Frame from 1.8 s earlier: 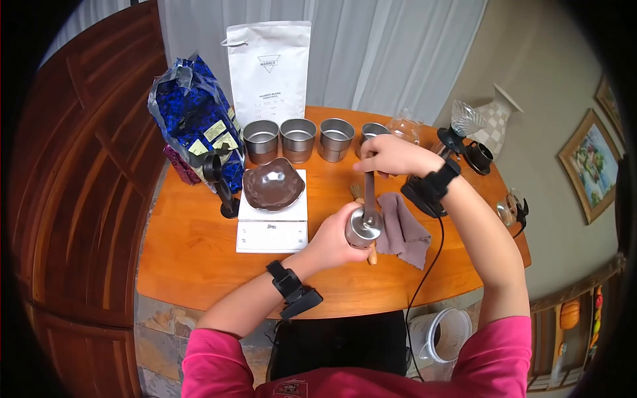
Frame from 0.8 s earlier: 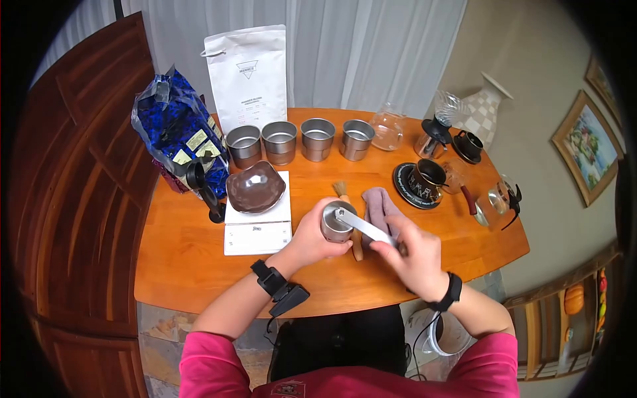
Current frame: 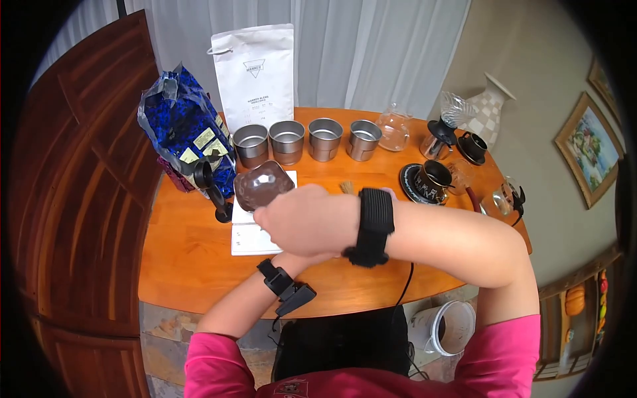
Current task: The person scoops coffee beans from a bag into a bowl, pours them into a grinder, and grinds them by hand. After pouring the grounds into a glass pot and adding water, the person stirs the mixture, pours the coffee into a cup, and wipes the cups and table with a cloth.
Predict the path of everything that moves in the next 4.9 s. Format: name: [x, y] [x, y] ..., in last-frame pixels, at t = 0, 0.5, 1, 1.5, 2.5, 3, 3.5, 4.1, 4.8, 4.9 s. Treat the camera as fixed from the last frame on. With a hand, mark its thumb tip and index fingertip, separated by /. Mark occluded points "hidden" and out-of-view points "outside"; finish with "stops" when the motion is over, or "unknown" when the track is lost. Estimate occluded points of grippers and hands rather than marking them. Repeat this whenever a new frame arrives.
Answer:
metal crank handle with knob: [349, 219] [365, 194] [377, 204] [379, 235] [352, 206] [340, 193] [370, 197] [380, 227] [336, 216] [340, 214]
left hand: [359, 251]/[359, 229] [360, 252]/[356, 209] [357, 250]/[355, 209] [362, 251]/[358, 211] [359, 253]/[358, 224] [361, 251]/[357, 211] [361, 256]/[362, 215] [360, 245]/[353, 207] [358, 239]/[354, 204] [353, 245]/[353, 225]
right hand: [282, 233]/[280, 224] [366, 168]/[369, 169] [386, 211]/[392, 195] [388, 259]/[394, 219] [291, 252]/[292, 239] [316, 164]/[327, 159] [373, 192]/[379, 174] [388, 240]/[411, 238] [274, 238]/[274, 225] [278, 215]/[281, 205]

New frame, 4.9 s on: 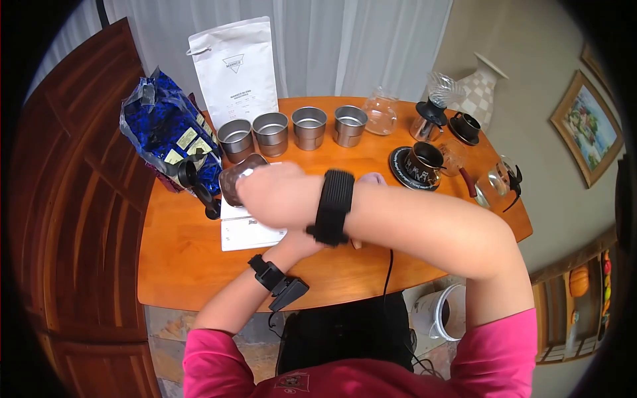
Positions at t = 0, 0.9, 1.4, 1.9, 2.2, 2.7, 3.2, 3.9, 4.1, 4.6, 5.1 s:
steel grinder body with brown sleeve: hidden [330, 221] [330, 223] [321, 217] [324, 218] [335, 224] [344, 248] [343, 247] [340, 241] [335, 236] [340, 243]
metal crank handle with knob: [322, 202] [348, 177] [361, 206] [390, 193] [389, 181] [384, 154] [381, 160] [383, 162] [383, 161] [383, 167] [380, 175]
round steel grinder lid: [334, 201] [333, 204] [331, 206] [325, 209] [329, 205] [367, 154] [363, 166] [363, 166] [362, 167] [359, 174] [357, 185]
left hand: [341, 234]/[339, 213] [344, 235]/[335, 195] [343, 233]/[333, 194] [345, 235]/[331, 192] [348, 234]/[332, 193] [349, 247]/[340, 207] [352, 262]/[351, 227] [352, 258]/[350, 226] [349, 252]/[351, 220] stops
right hand: [259, 208]/[262, 197] [351, 181]/[361, 159] [370, 219]/[399, 214] [315, 225]/[317, 190] [325, 221]/[318, 189] [365, 165]/[358, 139] [359, 192]/[354, 148] [361, 192]/[354, 150] [362, 193]/[353, 152] [363, 204]/[349, 158] [365, 215]/[346, 171]

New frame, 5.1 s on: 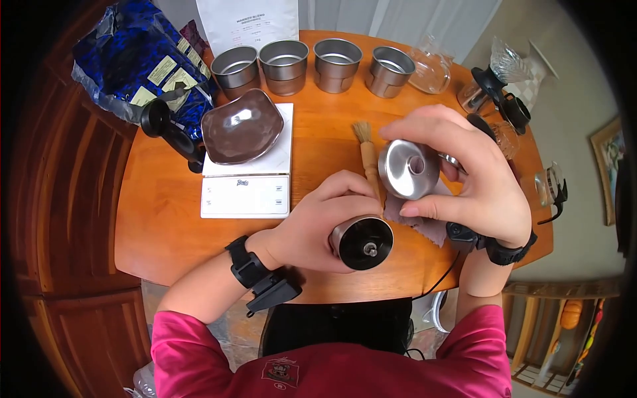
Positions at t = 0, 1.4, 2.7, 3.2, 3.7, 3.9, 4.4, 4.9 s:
steel grinder body with brown sleeve: [360, 242] [357, 232] [336, 226] [335, 218] [343, 205] [340, 194] [339, 193] [333, 201]
metal crank handle with knob: [452, 162] [446, 168] [406, 214] [414, 208] [423, 200] [453, 171] [416, 228] [388, 267]
round steel grinder lid: [410, 168] [410, 178] [364, 218] [347, 198] [350, 181] [348, 170] [346, 167] [341, 171]
left hand: [367, 256]/[384, 214] [365, 248]/[380, 206] [366, 247]/[370, 184] [357, 231]/[348, 157] [369, 229]/[350, 152] [370, 223]/[343, 146] [366, 215]/[340, 147] [341, 191]/[298, 130]
right hand: [411, 220]/[396, 139] [416, 225]/[396, 151] [383, 252]/[352, 188] [359, 234]/[332, 171] [445, 107]/[398, 138] [499, 87]/[452, 120] [408, 157]/[400, 187] [386, 217]/[377, 244]

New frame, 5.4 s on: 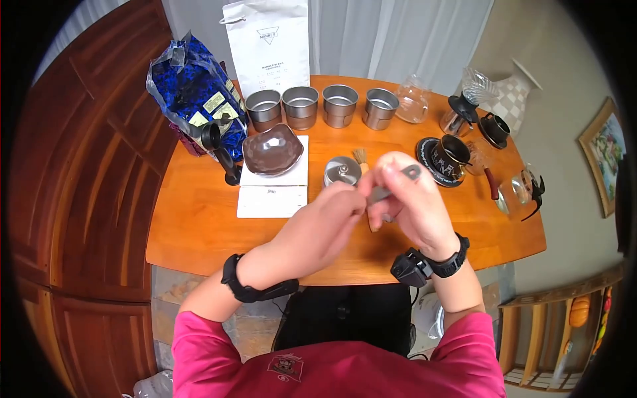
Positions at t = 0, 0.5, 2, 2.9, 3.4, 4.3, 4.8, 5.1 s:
steel grinder body with brown sleeve: [339, 180] [339, 180] [342, 190] [351, 186] [346, 194] [348, 202] stops
metal crank handle with knob: [389, 188] [201, 211] [224, 203] [223, 212] stops
round steel grinder lid: [342, 171] [342, 171] [343, 172] [354, 169] [348, 180] [350, 190] stops
steel grinder catch cup: hidden [338, 210] [341, 211] [348, 201] hidden hidden hidden hidden
left hand: [354, 223]/[361, 203] [201, 209]/[205, 210] [225, 213]/[216, 211] [354, 215]/[350, 164] [355, 213]/[356, 179] [361, 211]/[355, 176] [363, 222]/[362, 189] [360, 222]/[361, 188]
right hand: [387, 168]/[377, 177] [383, 175]/[383, 158] [338, 196]/[343, 158] [346, 193]/[356, 153] [339, 207]/[347, 157] [334, 210]/[346, 169] [337, 212]/[348, 172] [331, 208]/[348, 168]

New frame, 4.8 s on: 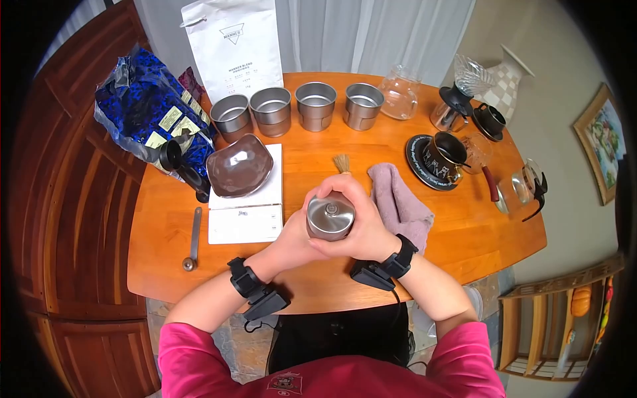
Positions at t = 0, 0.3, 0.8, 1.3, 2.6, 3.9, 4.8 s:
steel grinder body with brown sleeve: [329, 228] [328, 224] [339, 219] [349, 159] [294, 172] stops
round steel grinder lid: [330, 213] [331, 207] [350, 198] [355, 136] [297, 152] stops
steel grinder catch cup: hidden hidden [327, 247] [331, 240] [328, 244] [337, 284] [337, 308]
glass pot with wooden handle: [477, 154] [477, 154] [477, 154] [477, 154] [477, 154] [413, 156] [323, 220]
left hand: [345, 246]/[344, 207] [342, 248]/[341, 205] [345, 262]/[353, 221] [341, 268]/[343, 230] [338, 272]/[340, 233] [334, 311]/[359, 276] [331, 335]/[363, 300]
right hand: [313, 242]/[322, 195] [305, 237]/[322, 189] [327, 246]/[337, 179] [360, 138]/[349, 140] [313, 160]/[325, 133] [457, 193]/[452, 173] [376, 226]/[364, 208]

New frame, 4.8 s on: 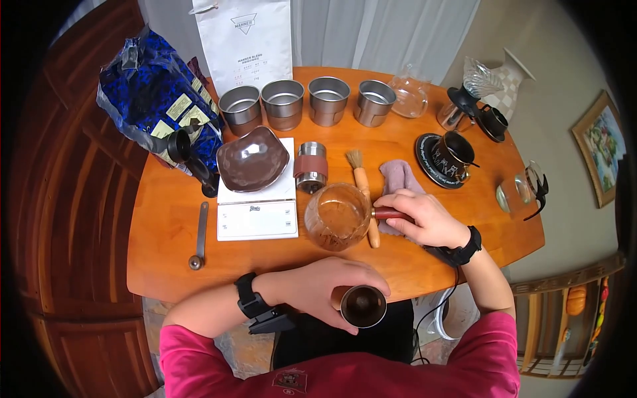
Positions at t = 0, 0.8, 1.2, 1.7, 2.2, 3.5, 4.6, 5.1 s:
steel grinder catch cup: [360, 305] [317, 242] [307, 229] [328, 244] [363, 218] [396, 165] [381, 173] [378, 175]
glass pot with wooden handle: [337, 216] [350, 210] [352, 213] [351, 204] hidden [350, 207] stops
left hand: [354, 333]/[386, 296] [327, 284]/[315, 202] [321, 263]/[300, 184] [344, 282]/[332, 208] [370, 246]/[366, 186] [360, 257]/[378, 268] [364, 256]/[381, 268] [365, 256]/[381, 266]
right hand: [393, 223]/[382, 205] [399, 253]/[397, 233] [356, 288]/[354, 266] [371, 272]/[367, 250] [366, 260]/[368, 184] [414, 158]/[395, 137] [400, 172]/[389, 130] [393, 180]/[386, 136]

